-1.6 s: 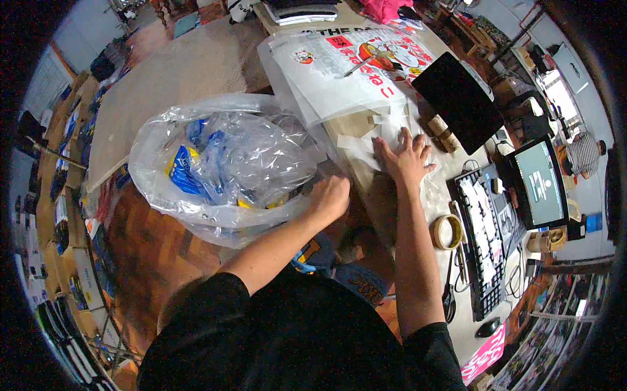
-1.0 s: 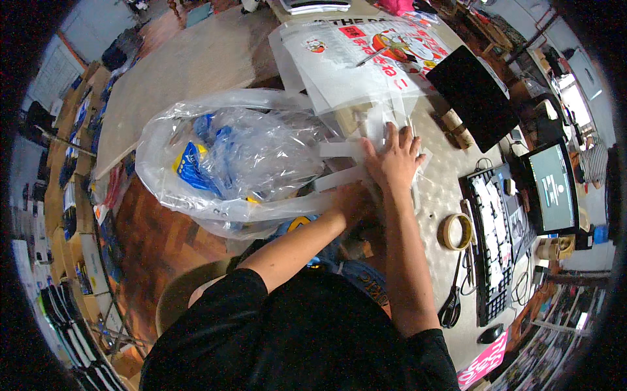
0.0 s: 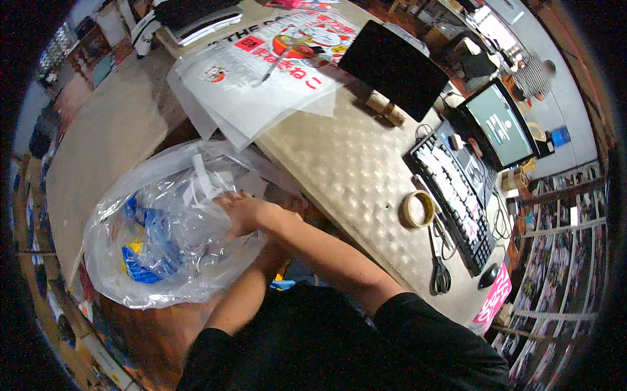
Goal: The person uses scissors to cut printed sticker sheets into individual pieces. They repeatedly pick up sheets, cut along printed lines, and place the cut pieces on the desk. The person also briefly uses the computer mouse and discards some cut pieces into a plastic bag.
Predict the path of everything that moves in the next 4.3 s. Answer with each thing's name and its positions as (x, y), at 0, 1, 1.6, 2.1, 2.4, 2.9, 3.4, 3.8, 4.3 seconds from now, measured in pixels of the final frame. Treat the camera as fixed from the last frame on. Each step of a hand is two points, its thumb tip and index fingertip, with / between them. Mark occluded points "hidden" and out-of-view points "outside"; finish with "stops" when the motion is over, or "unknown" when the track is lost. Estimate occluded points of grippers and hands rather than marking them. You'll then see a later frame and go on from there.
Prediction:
left hand: (299, 231)/(292, 221) (221, 260)/(197, 215) (252, 207)/(242, 193) (262, 201)/(259, 186) (260, 208)/(254, 191) (258, 209)/(247, 190) (246, 219)/(239, 206) (257, 208)/(248, 192) (257, 210)/(249, 190)
right hand: (234, 238)/(221, 199) (236, 213)/(228, 204) (297, 199)/(294, 177) (360, 144)/(367, 124) (354, 142)/(361, 122) (337, 165)/(346, 140) (351, 133)/(363, 116) (354, 135)/(366, 119) (361, 131)/(369, 114)

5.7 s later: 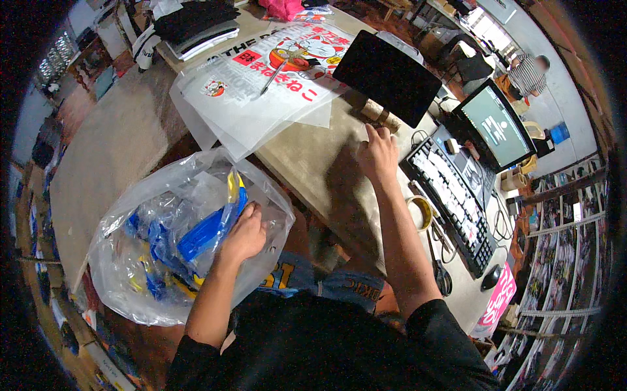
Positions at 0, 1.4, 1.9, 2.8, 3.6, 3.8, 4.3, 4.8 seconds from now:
large clear plastic bag of wrappers: (188, 237) (186, 241) (185, 239) (154, 296) (144, 305) (137, 298) (126, 280) (117, 275)
left hand: (262, 226)/(256, 209) (184, 243)/(171, 224) (190, 244)/(177, 214) (218, 240)/(205, 221) (162, 244)/(158, 236) (138, 258)/(141, 250) (117, 267)/(111, 257) (199, 191)/(197, 181)
right hand: (365, 143)/(368, 127) (297, 175)/(294, 167) (271, 223)/(270, 217) (218, 334)/(215, 329) (228, 263)/(225, 252) (236, 390)/(194, 371) unknown

